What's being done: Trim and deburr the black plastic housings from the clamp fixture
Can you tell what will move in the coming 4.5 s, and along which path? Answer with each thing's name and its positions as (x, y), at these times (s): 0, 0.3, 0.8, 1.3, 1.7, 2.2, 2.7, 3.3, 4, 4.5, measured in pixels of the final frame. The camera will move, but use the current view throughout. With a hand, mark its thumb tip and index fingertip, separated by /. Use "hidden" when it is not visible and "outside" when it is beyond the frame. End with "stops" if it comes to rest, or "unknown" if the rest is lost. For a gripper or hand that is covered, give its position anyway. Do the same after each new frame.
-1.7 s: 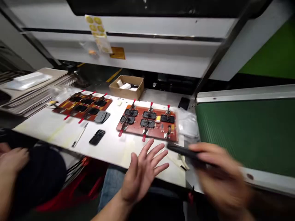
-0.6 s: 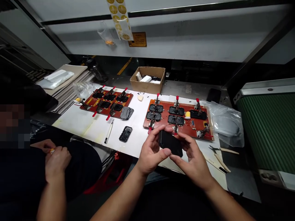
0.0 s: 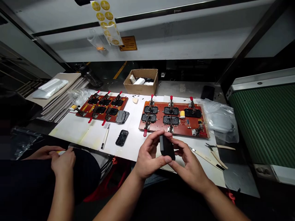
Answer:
black plastic housing: (167, 148) (174, 147) (171, 117) (191, 119) (194, 120) stops
red-handled toggle clamp: (192, 103) (192, 103) (192, 103) (192, 103) (192, 103) (192, 103) (192, 103) (192, 103) (192, 103) (190, 97)
left hand: (170, 158)/(164, 132) (167, 151)/(166, 142) (171, 120)/(167, 113) (190, 118)/(190, 113) (193, 120)/(190, 113) (191, 125)/(195, 124) (192, 126)/(194, 126) (165, 125)/(169, 125) (167, 140)/(170, 143) (166, 142)/(170, 145)
right hand: (168, 160)/(171, 141) (178, 151)/(176, 144) (185, 153)/(181, 152) (187, 152)/(183, 151) (187, 152)/(183, 152) (202, 148)/(197, 147) (204, 129)/(201, 131) (191, 136)/(189, 138) (191, 115)/(188, 121) (185, 94)/(188, 97)

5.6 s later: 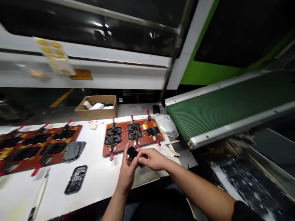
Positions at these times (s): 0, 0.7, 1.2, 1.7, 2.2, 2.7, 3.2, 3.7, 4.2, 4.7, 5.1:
black plastic housing: (133, 153) (135, 184) (128, 188) (120, 193) (134, 187) (52, 145) (99, 130) (143, 185) (144, 185) stops
cream-handled flush cutters: (171, 146) (164, 165) (136, 177) (144, 176) (170, 149) stops
cream-handled craft knife: (171, 157) (171, 157) (171, 157) (171, 157) (171, 157) (163, 167) (165, 168) (154, 184) stops
left hand: (136, 159)/(128, 148) (133, 185)/(130, 165) unknown
right hand: (141, 158)/(139, 159) (167, 171)/(160, 160) (139, 189)/(135, 185) (145, 184)/(143, 180) (169, 151)/(168, 146) (163, 168)/(160, 165) (165, 168)/(160, 161) (158, 184)/(149, 176) stops

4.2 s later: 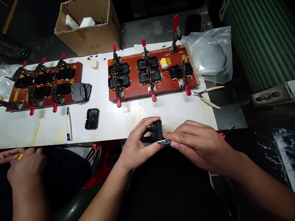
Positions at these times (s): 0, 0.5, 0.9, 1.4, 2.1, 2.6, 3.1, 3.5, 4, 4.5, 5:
black plastic housing: (157, 132) (158, 132) (160, 132) (163, 136) (172, 116) (152, 128) (153, 130) (155, 133) (164, 138) (160, 134) (147, 119)
cream-handled craft knife: (168, 142) (171, 142) (170, 141) (189, 122) (200, 122) (169, 132) (165, 138) (167, 133) (178, 123) (184, 105) (188, 108)
left hand: (164, 143)/(160, 120) (165, 144)/(162, 120) (167, 145)/(162, 121) (171, 150)/(166, 124) (157, 136)/(156, 127) (155, 138)/(155, 117) (154, 142)/(157, 119) (156, 144)/(161, 121) (168, 150)/(171, 126) (166, 148)/(160, 125) (150, 127)/(145, 108)
right hand: (176, 145)/(163, 136) (177, 146)/(164, 138) (177, 144)/(164, 136) (176, 126)/(177, 129) (180, 123)/(181, 122) (174, 137)/(160, 125) (172, 141)/(160, 134) (174, 136)/(161, 128) (165, 131)/(176, 129) (177, 113)/(178, 108) (158, 54)/(162, 55)

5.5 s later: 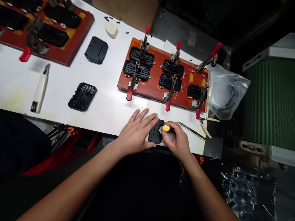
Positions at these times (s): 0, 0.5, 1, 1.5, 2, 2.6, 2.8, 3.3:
small yellow and white bottle: (165, 129) (165, 128) (165, 126) (162, 133) (165, 145) (167, 125) (167, 140) (164, 139)
right hand: (166, 134)/(167, 127) (164, 129)/(164, 121) (164, 127)/(167, 121) (163, 138)/(160, 133) (167, 141)/(160, 139) (170, 131)/(167, 127) (168, 140)/(163, 134) (167, 139)/(162, 135)

